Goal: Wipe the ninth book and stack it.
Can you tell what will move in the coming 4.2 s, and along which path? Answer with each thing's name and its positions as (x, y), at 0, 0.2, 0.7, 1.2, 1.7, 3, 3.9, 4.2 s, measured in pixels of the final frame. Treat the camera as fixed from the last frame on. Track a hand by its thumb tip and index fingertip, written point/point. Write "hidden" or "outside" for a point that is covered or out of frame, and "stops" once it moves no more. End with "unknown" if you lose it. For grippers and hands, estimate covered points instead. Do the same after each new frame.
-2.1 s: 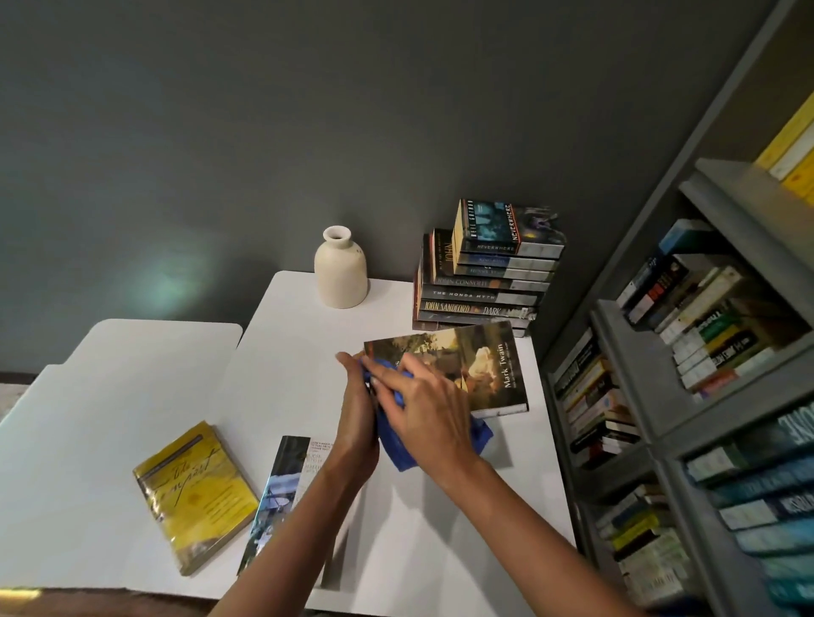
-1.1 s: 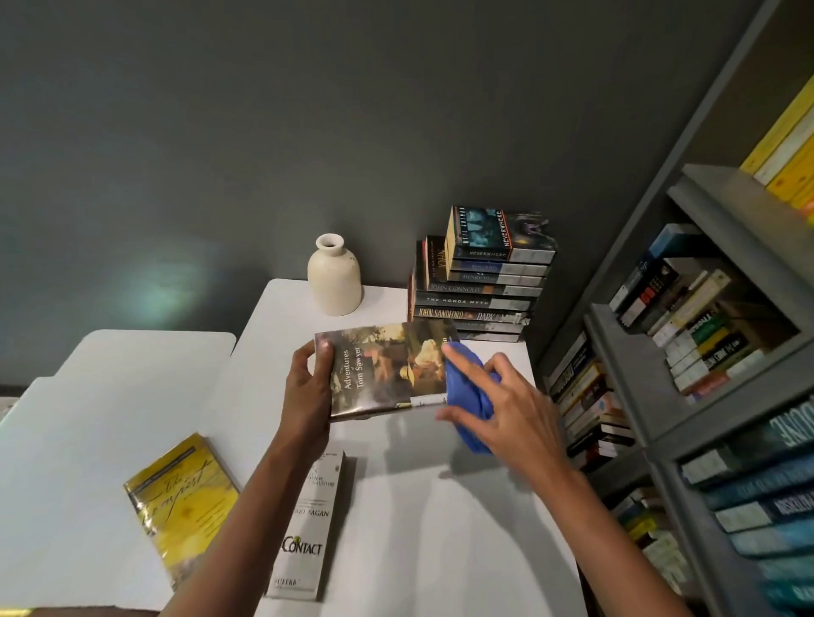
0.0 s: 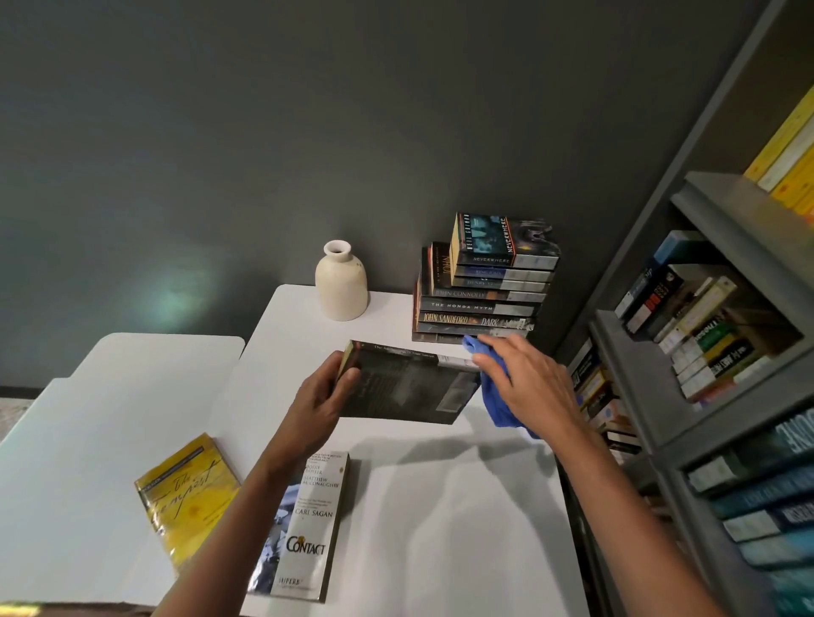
dark Tom Sawyer paperback: (408, 383) (408, 386) (406, 390) (404, 372) (406, 362) (428, 370) (407, 364) (403, 356)
blue cleaning cloth: (496, 388) (489, 372) (441, 386) (462, 345) (463, 382) (433, 375) (432, 386) (494, 391)
left hand: (361, 368)/(360, 382) (370, 366)/(361, 382) (375, 362)/(371, 377) (343, 342)/(364, 356) (347, 339)/(365, 354) (366, 344)/(387, 344) (340, 344)/(368, 347) (336, 335)/(362, 337)
right hand: (477, 350)/(478, 329) (472, 318)/(463, 313) (423, 352)/(409, 331) (446, 356)/(444, 324) (413, 387)/(416, 354) (387, 378)/(384, 345) (391, 397)/(365, 382) (460, 341)/(439, 323)

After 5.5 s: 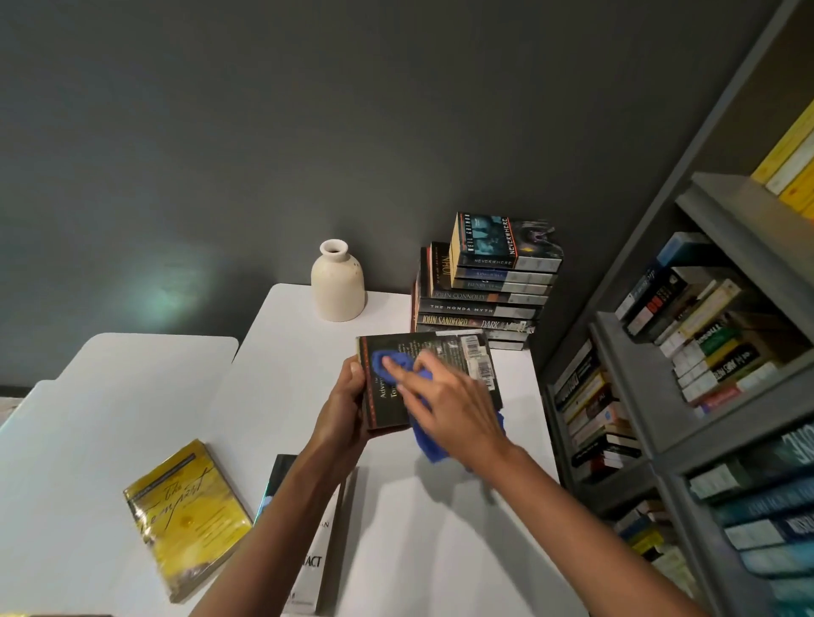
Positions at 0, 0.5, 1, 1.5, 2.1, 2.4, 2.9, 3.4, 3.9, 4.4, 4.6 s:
dark Tom Sawyer paperback: (429, 378) (421, 364) (426, 358) (425, 387) (435, 362) (437, 347) (490, 271) (511, 226) stops
blue cleaning cloth: (426, 413) (420, 439) (437, 425) (494, 392) (508, 397) (509, 443) (560, 349) (576, 286) stops
left hand: (361, 359)/(392, 357) (353, 350)/(379, 348) (356, 340)/(388, 343) (384, 375)/(388, 357) (370, 343)/(394, 361) (391, 361)/(390, 328) (451, 292)/(434, 278) (482, 233)/(458, 223) (476, 250)/(466, 235) (468, 251)/(470, 242) (470, 248)/(472, 242)
right hand: (401, 380)/(387, 353) (391, 430)/(365, 408) (415, 401)/(396, 376) (479, 341)/(469, 318) (485, 365)/(491, 351) (486, 385)/(499, 383) (539, 294)/(557, 317) (556, 240)/(582, 262) (558, 254)/(560, 234) (554, 258)/(558, 242) (555, 257)/(562, 243)

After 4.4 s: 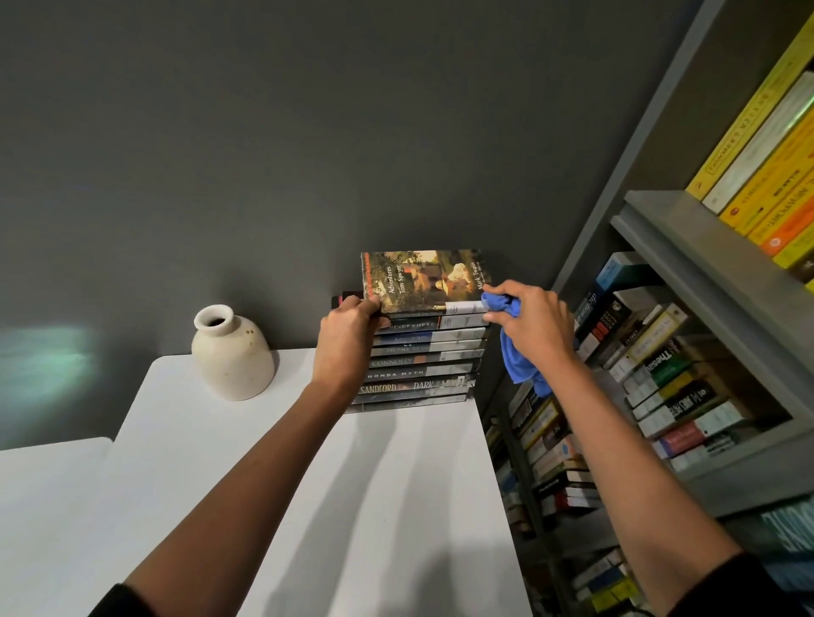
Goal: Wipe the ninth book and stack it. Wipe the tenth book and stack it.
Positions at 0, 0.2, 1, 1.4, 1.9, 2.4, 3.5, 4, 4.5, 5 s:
yellow Tempest paperback: outside outside outside outside outside outside (206, 539) (210, 534) (202, 538) (207, 556)
blue cleaning cloth: (519, 346) (517, 350) (310, 608) outside outside outside outside outside outside outside
left hand: (379, 316)/(381, 303) (380, 313)/(383, 302) (138, 575)/(143, 555) outside outside outside (42, 593)/(48, 568) (60, 579)/(65, 550) (42, 581)/(52, 550) (45, 589)/(60, 549)
right hand: (484, 310)/(487, 289) (486, 309)/(492, 290) (264, 545)/(277, 537) outside outside outside outside outside/(146, 605) outside (152, 556)/(164, 528)

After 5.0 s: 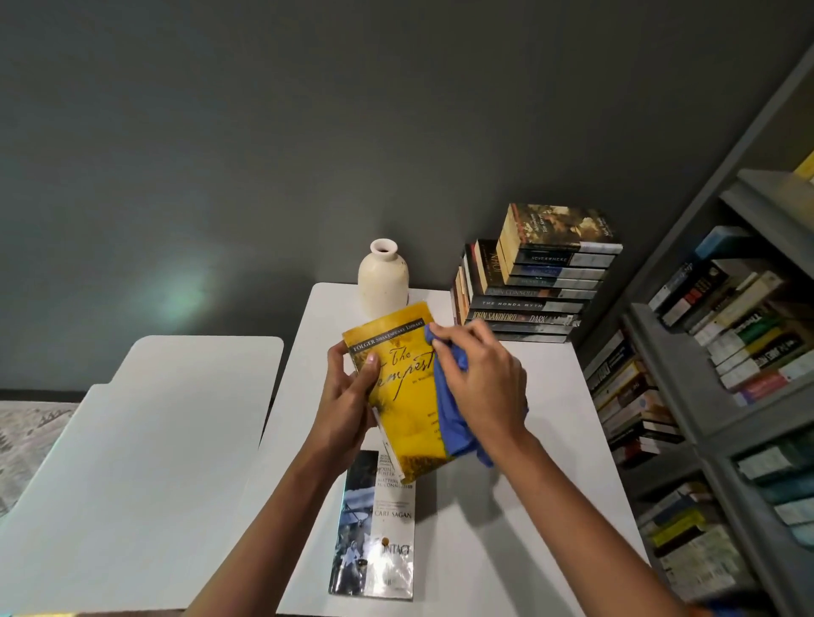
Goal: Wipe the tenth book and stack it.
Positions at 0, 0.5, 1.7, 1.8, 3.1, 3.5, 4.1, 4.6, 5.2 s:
yellow Tempest paperback: (408, 389) (411, 396) (406, 403) (406, 409) (414, 411) (413, 400) (403, 387) (383, 371) (386, 364)
blue cleaning cloth: (454, 407) (442, 433) (437, 421) (443, 421) (426, 470) (433, 465) (449, 409) (440, 433) (488, 435)
left hand: (373, 352)/(371, 338) (371, 352)/(378, 347) (364, 356)/(376, 347) (363, 360)/(372, 350) (354, 354)/(403, 363) (339, 349)/(392, 359) (334, 343)/(375, 341) (310, 337)/(337, 336) (334, 355)/(331, 363)
right hand: (435, 342)/(434, 332) (403, 373)/(399, 356) (415, 364)/(416, 352) (432, 363)/(432, 352) (385, 414)/(370, 400) (381, 421)/(365, 408) (434, 350)/(429, 335) (386, 462)/(408, 388) (441, 419)/(441, 365)

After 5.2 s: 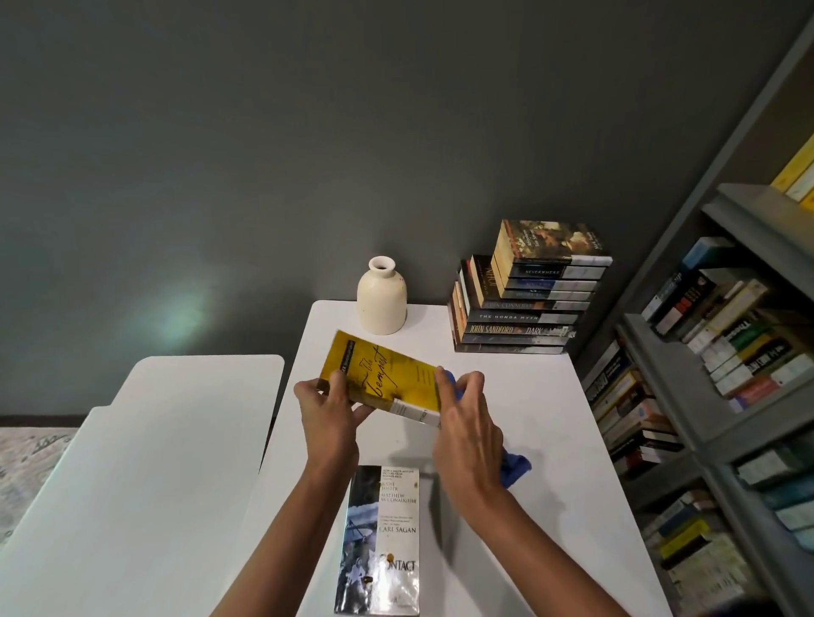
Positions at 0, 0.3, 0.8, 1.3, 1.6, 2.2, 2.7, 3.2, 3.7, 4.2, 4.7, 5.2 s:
yellow Tempest paperback: (388, 378) (382, 375) (393, 379) (402, 379) (410, 378) (416, 388) (421, 390) (421, 384) (415, 383) (392, 374) (402, 377) (410, 372)
blue cleaning cloth: (490, 445) (451, 414) (440, 404) (447, 381) (457, 374) (468, 376) (470, 370) (476, 361) (479, 362) (456, 436) (478, 394) (443, 380)
left hand: (336, 370)/(333, 378) (341, 367)/(340, 378) (351, 374)/(352, 380) (362, 365)/(374, 378) (373, 384)/(368, 349) (356, 387)/(362, 385) (371, 388)/(370, 386) (376, 385)/(375, 381) (366, 351)/(367, 377) (334, 343)/(355, 358) (348, 350)/(363, 364) (354, 349)/(372, 365)
right hand: (443, 431)/(441, 378) (419, 373)/(420, 343) (408, 399)/(402, 385) (439, 401)/(425, 374) (450, 390)/(436, 364) (472, 382)/(438, 367) (472, 377)/(439, 368) (474, 366)/(445, 350) (463, 340)/(466, 303) (432, 405)/(427, 400) (452, 353)/(456, 348) (412, 346)/(415, 338)

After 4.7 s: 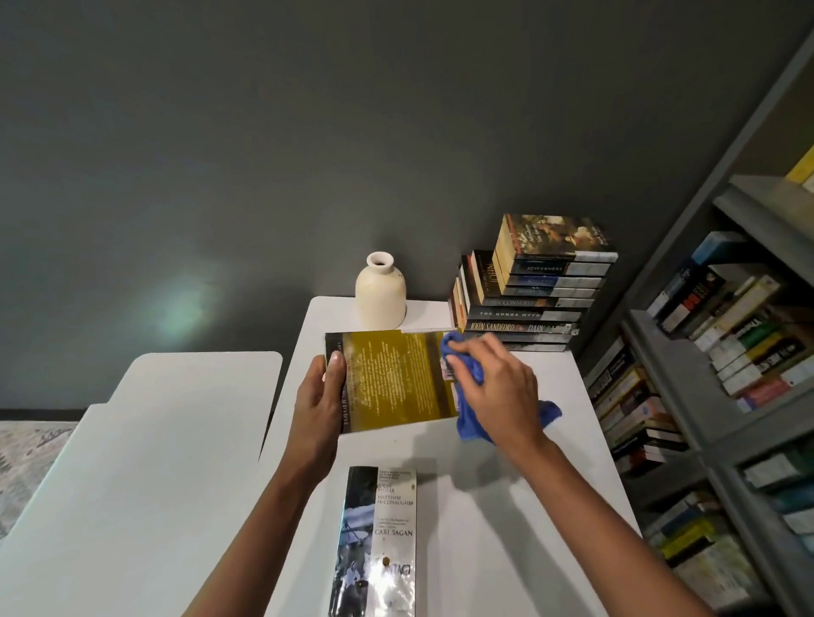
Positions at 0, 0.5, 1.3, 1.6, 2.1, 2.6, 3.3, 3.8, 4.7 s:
yellow Tempest paperback: (397, 379) (406, 375) (402, 387) (406, 398) (423, 397) (418, 392) (415, 371) (422, 378) (428, 387)
blue cleaning cloth: (476, 397) (439, 384) (441, 382) (432, 422) (416, 415) (431, 409) (448, 409) (449, 381) (467, 439)
left hand: (340, 352)/(357, 366) (347, 351)/(366, 367) (345, 362)/(368, 361) (338, 368)/(364, 371) (349, 362)/(379, 361) (351, 370)/(374, 365) (334, 351)/(361, 350) (355, 353)/(379, 362) (390, 414)/(416, 392)
right hand: (449, 355)/(453, 349) (406, 348)/(411, 340) (416, 342)/(420, 330) (399, 395)/(389, 372) (368, 375)/(355, 360) (404, 355)/(398, 337) (419, 381)/(410, 364) (433, 344)/(436, 336) (469, 341)/(455, 374)

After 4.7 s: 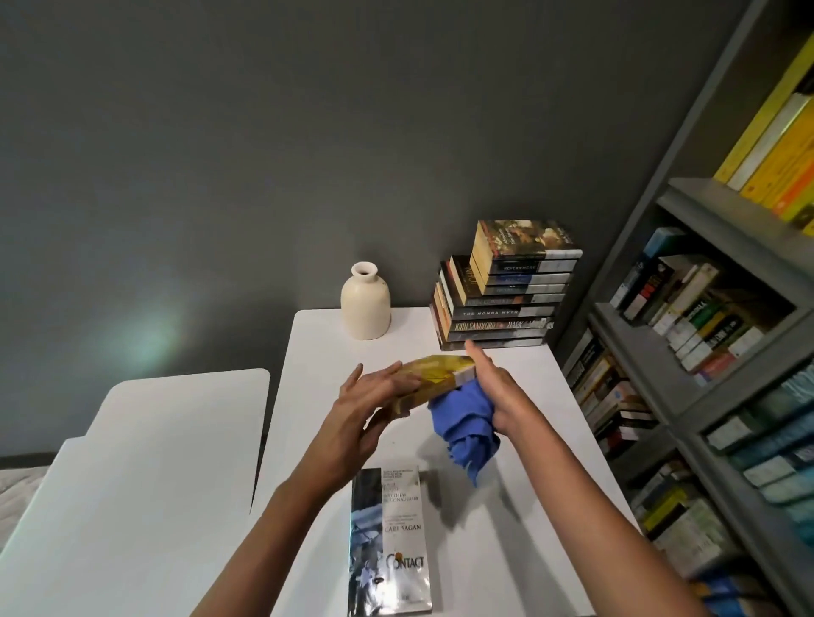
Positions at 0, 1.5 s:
yellow Tempest paperback: (427, 380) (540, 224)
blue cleaning cloth: (466, 429) (597, 292)
left hand: (397, 406)/(420, 383) (512, 239)/(496, 229)
right hand: (460, 336)/(449, 369) (577, 247)/(591, 246)

